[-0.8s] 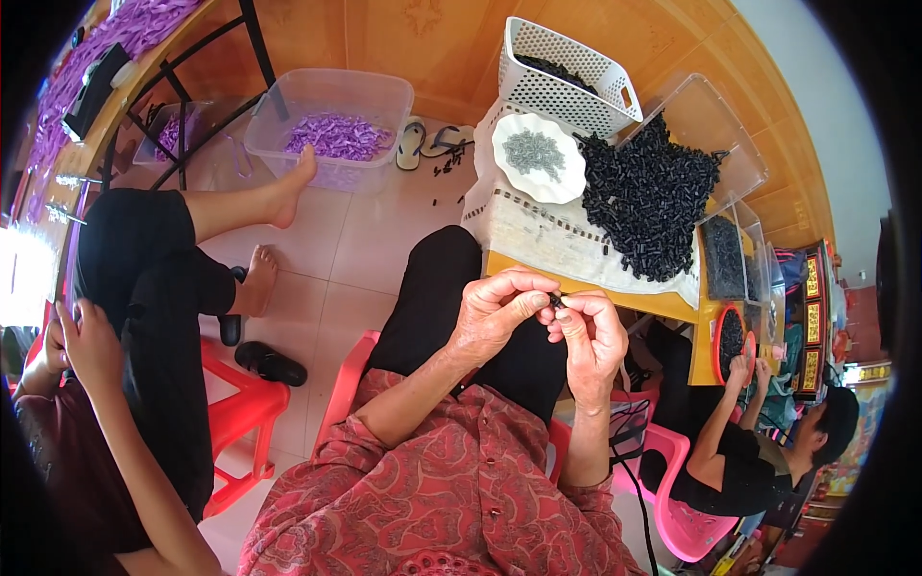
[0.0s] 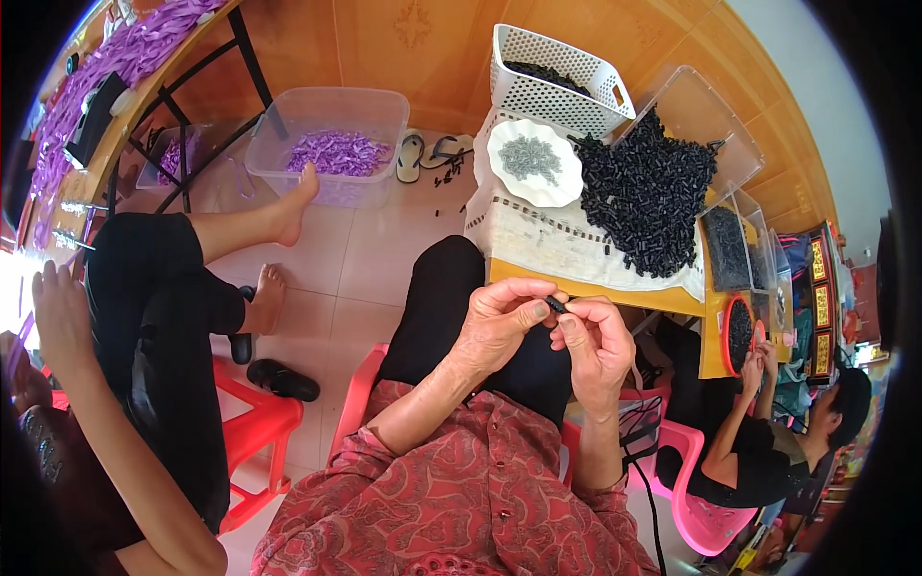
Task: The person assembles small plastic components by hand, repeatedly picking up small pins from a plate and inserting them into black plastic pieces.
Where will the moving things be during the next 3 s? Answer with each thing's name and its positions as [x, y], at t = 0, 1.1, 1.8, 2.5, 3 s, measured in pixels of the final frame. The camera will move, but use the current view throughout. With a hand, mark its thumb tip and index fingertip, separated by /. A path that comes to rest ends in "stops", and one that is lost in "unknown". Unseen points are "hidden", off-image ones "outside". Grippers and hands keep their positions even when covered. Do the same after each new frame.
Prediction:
left hand: [538, 308]/[547, 284] [549, 314]/[554, 298] [553, 317]/[568, 298] stops
right hand: [567, 319]/[569, 311] [566, 326]/[573, 326] [574, 331]/[577, 328] [564, 334]/[567, 330] [562, 337]/[573, 334]

